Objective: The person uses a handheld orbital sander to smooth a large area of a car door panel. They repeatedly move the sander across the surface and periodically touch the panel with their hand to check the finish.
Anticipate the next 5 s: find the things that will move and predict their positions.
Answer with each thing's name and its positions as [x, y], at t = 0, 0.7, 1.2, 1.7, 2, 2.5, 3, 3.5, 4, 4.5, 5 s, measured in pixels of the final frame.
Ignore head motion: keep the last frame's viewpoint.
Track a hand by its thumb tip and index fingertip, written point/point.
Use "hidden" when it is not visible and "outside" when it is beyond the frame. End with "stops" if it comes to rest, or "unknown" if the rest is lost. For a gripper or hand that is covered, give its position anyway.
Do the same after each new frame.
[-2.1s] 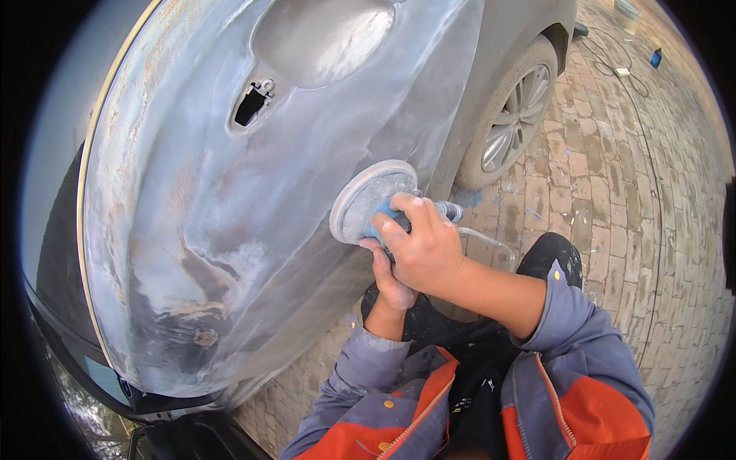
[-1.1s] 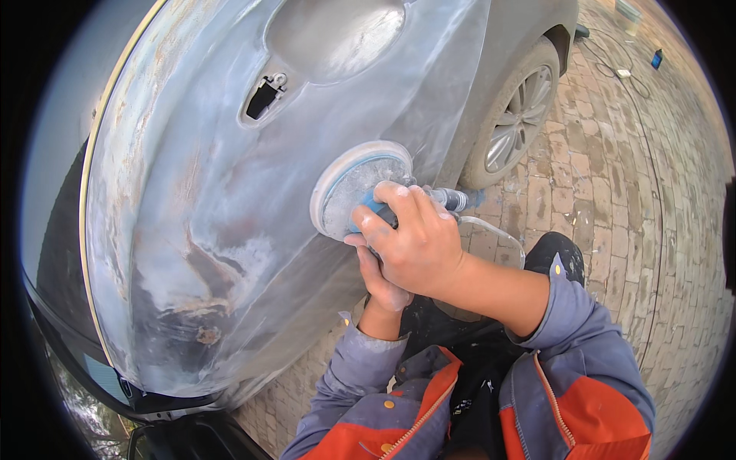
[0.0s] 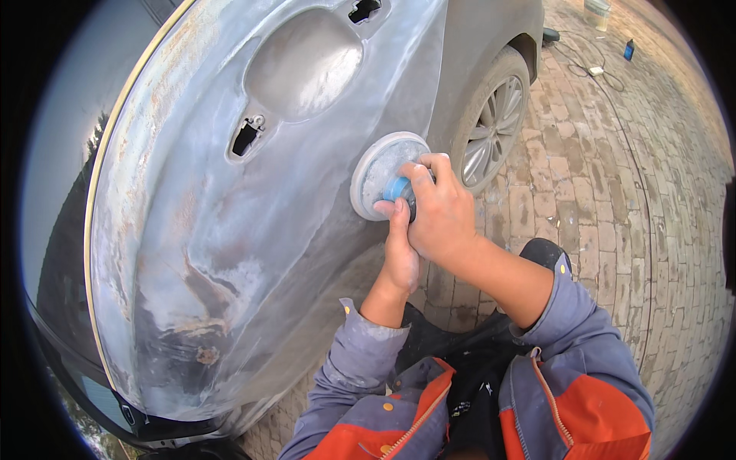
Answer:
blue and grey orbital sander: [394, 184] [408, 164] [400, 151] [361, 202] [415, 103] [364, 187] [308, 228] [274, 199] [256, 228] [243, 241] [200, 240]
left hand: [391, 193]/[428, 179] [400, 173]/[443, 163] [397, 164]/[441, 152] [338, 234]/[379, 200] [417, 238]/[405, 207] [320, 261]/[267, 248] [336, 292]/[358, 242] [272, 238]/[333, 171] [252, 263]/[302, 187] [234, 280]/[270, 198] [208, 287]/[230, 202]
right hand: [384, 202]/[401, 168] [387, 183]/[417, 152] [387, 169]/[415, 140] [347, 235]/[364, 207] [403, 108]/[431, 89] [353, 217]/[366, 193] [316, 261]/[305, 235] [290, 222]/[274, 184] [273, 247]/[257, 220] [266, 262]/[242, 236] [229, 263]/[199, 242]

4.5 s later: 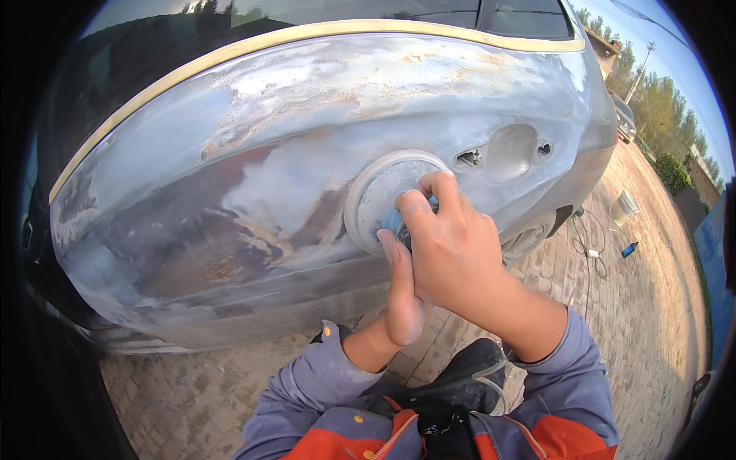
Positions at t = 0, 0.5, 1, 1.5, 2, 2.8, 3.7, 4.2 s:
blue and grey orbital sander: [404, 210] [381, 179] [345, 196] [330, 204] [333, 195] [349, 191] [321, 279] [271, 215]
left hand: [385, 232]/[444, 202] [359, 217]/[427, 180] [317, 246]/[387, 200] [297, 254]/[369, 202] [296, 250]/[371, 201] [325, 234]/[401, 188] [315, 320]/[347, 285] [306, 289]/[324, 253]
right hand: [398, 237]/[410, 207] [380, 215]/[391, 181] [339, 237]/[345, 210] [326, 243]/[325, 216] [330, 241]/[328, 209] [356, 230]/[364, 197] [308, 316]/[299, 305] [261, 265]/[262, 258]

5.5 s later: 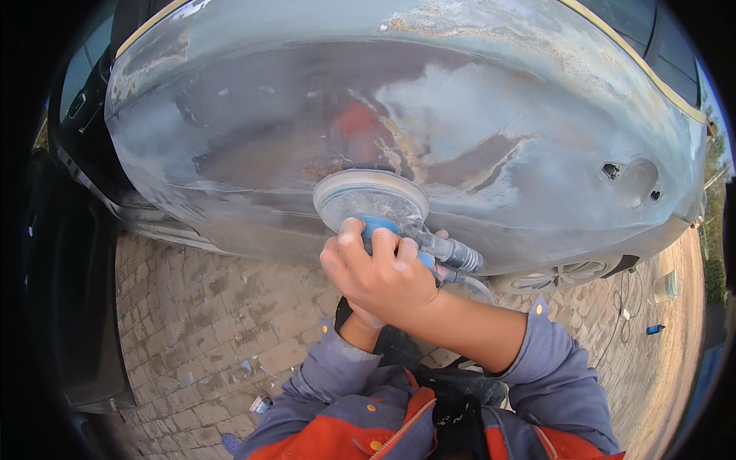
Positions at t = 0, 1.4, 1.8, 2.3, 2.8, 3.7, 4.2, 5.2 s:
blue and grey orbital sander: [377, 220] [520, 255] [538, 253] [555, 253] [548, 247] [545, 248] [546, 253] [537, 256]
left hand: [426, 268]/[421, 234] [518, 271]/[515, 265] [542, 266]/[538, 268] [560, 263]/[551, 270] [546, 259]/[538, 267] [545, 261]/[536, 255] [547, 266]/[539, 266] [538, 263]/[532, 274]
right hand: [350, 255]/[347, 244] [510, 260]/[529, 258] [529, 254]/[548, 257] [549, 251]/[566, 255] [543, 251]/[558, 254] [540, 253]/[556, 255] [538, 257]/[554, 257] [533, 255]/[548, 258]

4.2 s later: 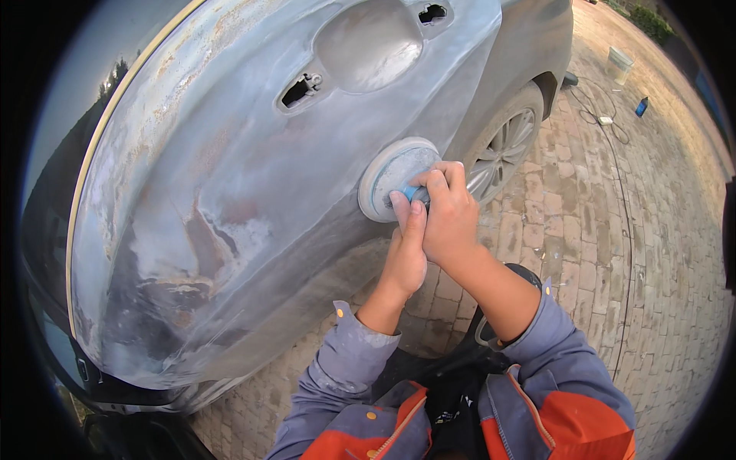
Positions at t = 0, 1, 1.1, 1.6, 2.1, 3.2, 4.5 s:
blue and grey orbital sander: [406, 187] [403, 196] [410, 204] [464, 276] [460, 275] [440, 280] [424, 298]
left hand: [408, 203]/[427, 195] [404, 205]/[431, 207] [421, 213]/[436, 222] [361, 185]/[342, 136] [455, 133]/[460, 80] [375, 188]/[381, 113] [389, 192]/[396, 129]
right hand: [399, 200]/[415, 184] [392, 204]/[413, 189] [397, 213]/[420, 194] [461, 280]/[473, 262] [466, 267]/[477, 256] [440, 271]/[449, 258] [419, 295]/[426, 280]

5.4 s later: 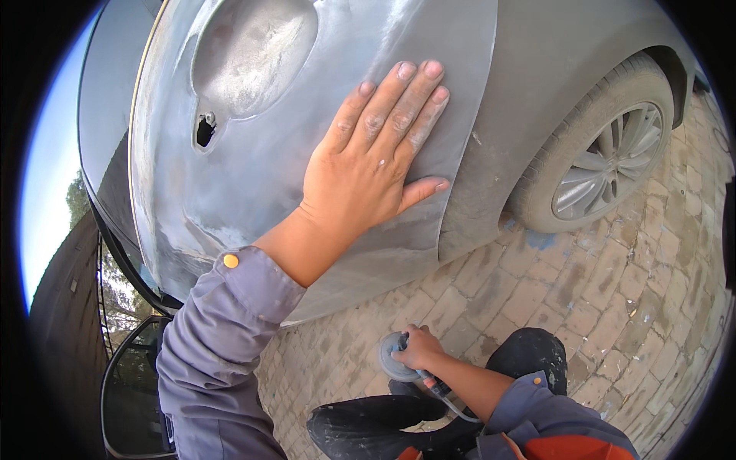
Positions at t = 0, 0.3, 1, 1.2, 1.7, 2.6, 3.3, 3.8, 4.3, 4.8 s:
blue and grey orbital sander: [401, 354] [415, 337] [459, 317] [462, 261] [328, 223] [415, 195] [406, 164] [409, 163] [432, 183] [413, 189]
left hand: [446, 185]/[435, 90] [513, 117]/outside [294, 295]/[286, 248] [171, 224]/[143, 198] [145, 197]/[137, 180] [145, 180]/[141, 174] stops
right hand: [394, 355]/[406, 333] [407, 337]/[424, 316] [453, 316]/[482, 308] [456, 264]/[497, 254] [320, 230]/[357, 223] [407, 190]/[456, 190] [395, 165]/[453, 158] [397, 157]/[458, 152] [416, 168]/[476, 170] [400, 185]/[455, 180]

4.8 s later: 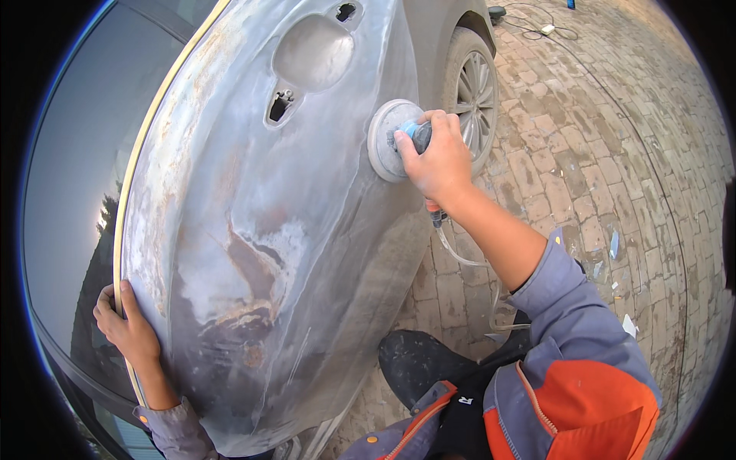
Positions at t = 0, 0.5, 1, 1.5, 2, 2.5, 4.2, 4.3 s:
blue and grey orbital sander: [405, 139] [386, 140] [361, 154] [356, 178] [393, 100] [370, 183] [395, 135] [394, 133]
right hand: [399, 137]/[423, 121] [382, 141]/[405, 122] [351, 163]/[371, 135] [350, 187]/[371, 161] [387, 91]/[411, 79] [362, 194]/[384, 172] [390, 137]/[417, 120] [389, 136]/[417, 119]

